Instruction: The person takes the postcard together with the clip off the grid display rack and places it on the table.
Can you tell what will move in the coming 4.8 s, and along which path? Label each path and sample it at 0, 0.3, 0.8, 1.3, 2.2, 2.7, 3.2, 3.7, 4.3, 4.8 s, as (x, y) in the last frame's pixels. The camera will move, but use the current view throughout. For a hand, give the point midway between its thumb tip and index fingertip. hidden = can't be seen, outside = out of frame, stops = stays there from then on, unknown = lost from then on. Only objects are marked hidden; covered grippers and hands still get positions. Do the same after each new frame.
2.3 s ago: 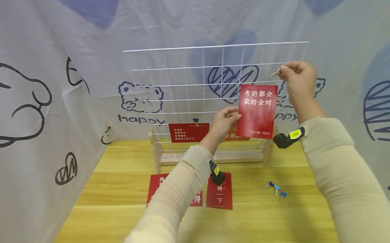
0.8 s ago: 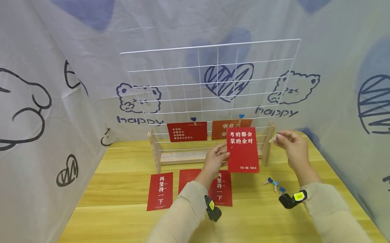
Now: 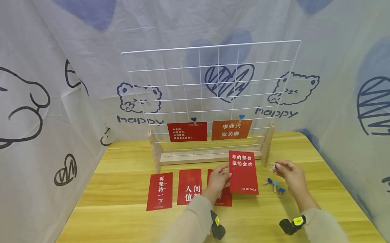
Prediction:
red postcard reading 考的都会 蒙的全对: (243, 173) (242, 178) (245, 186) (248, 191) (249, 192) stops
wooden clip with dark blue heart: (274, 167) (276, 178) (276, 194) (276, 203) (275, 204) (275, 204) (276, 204) (276, 204) hidden hidden
left hand: (227, 166) (227, 171) (230, 178) (233, 181) (235, 184) (234, 181) (230, 178) (226, 173) (213, 167) (197, 162)
right hand: (272, 161) (272, 171) (272, 187) (270, 195) (272, 198) (272, 196) (271, 192) (261, 181) (249, 171) (236, 164)

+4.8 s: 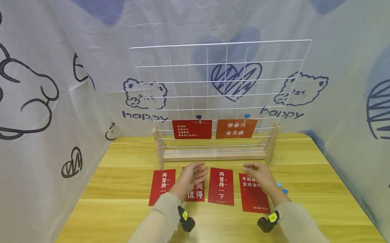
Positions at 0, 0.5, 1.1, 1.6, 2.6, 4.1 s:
left hand: (201, 160) (186, 155) (173, 147) (167, 137) (169, 131) (175, 130)
right hand: (239, 164) (226, 153) (214, 136) (205, 123) (195, 116) (198, 118)

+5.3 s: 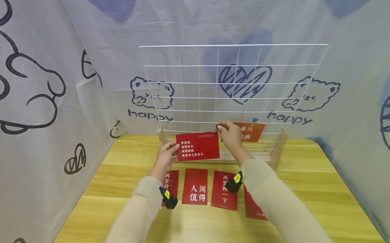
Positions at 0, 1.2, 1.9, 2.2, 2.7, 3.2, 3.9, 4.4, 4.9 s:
red postcard with four lines of small text: (197, 146) (197, 170) (193, 192) (190, 202) (189, 216) (187, 224) (188, 227) stops
wooden clip with dark blue heart: (217, 128) (237, 153) (251, 173) (260, 182) (275, 198) (290, 211) (296, 217) stops
left hand: (179, 143) (177, 165) (172, 184) (170, 193) (169, 205) (169, 212) (169, 214) (168, 210) (166, 210)
right hand: (215, 125) (234, 148) (249, 167) (258, 176) (271, 189) (285, 201) (288, 209) stops

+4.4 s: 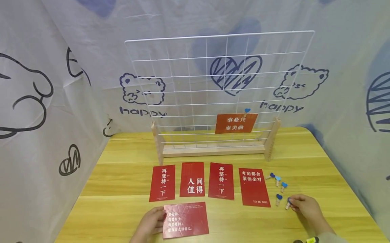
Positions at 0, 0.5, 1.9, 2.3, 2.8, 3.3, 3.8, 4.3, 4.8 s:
left hand: (165, 205) (164, 205) (174, 178) (179, 168) (186, 152) (194, 141) (199, 134) (204, 128) (206, 123)
right hand: (283, 197) (283, 196) (273, 170) (262, 160) (253, 145) (249, 131) (247, 119) (244, 112) (241, 109)

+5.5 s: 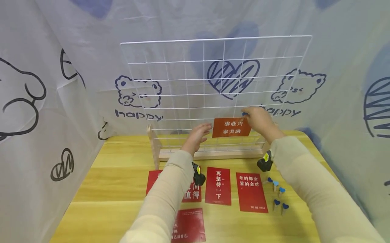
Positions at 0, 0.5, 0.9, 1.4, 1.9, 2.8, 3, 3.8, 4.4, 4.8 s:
orange postcard reading 事业兴 家美满: (232, 127) (233, 127) (233, 129) (233, 131) (232, 131) (233, 136) (232, 140) (224, 155) (223, 171) (225, 186)
wooden clip with light blue heart: (244, 116) (244, 116) (245, 117) (244, 117) (245, 117) (248, 119) (251, 121) (256, 139) (260, 152) (262, 161)
left hand: (209, 125) (212, 126) (214, 127) (214, 126) (214, 126) (213, 132) (211, 135) (202, 149) (200, 163) (201, 175)
right hand: (240, 114) (239, 113) (240, 114) (241, 114) (241, 115) (245, 115) (248, 117) (253, 135) (257, 148) (259, 157)

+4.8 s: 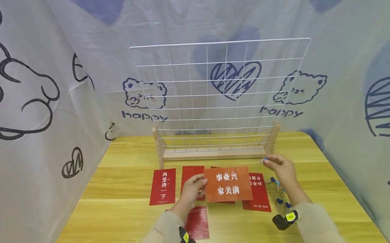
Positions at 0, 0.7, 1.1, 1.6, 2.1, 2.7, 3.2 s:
orange postcard reading 事业兴 家美满: (228, 184) (230, 207) (235, 218) (238, 226) (239, 229) (241, 231) (242, 232)
wooden clip with light blue heart: (264, 161) (273, 181) (281, 199) (285, 217) (284, 224) stops
left hand: (204, 173) (207, 193) (212, 203) (216, 210) (217, 216) (219, 217) (221, 216)
right hand: (262, 157) (269, 176) (275, 191) (278, 210) (277, 217) (281, 219) (281, 218)

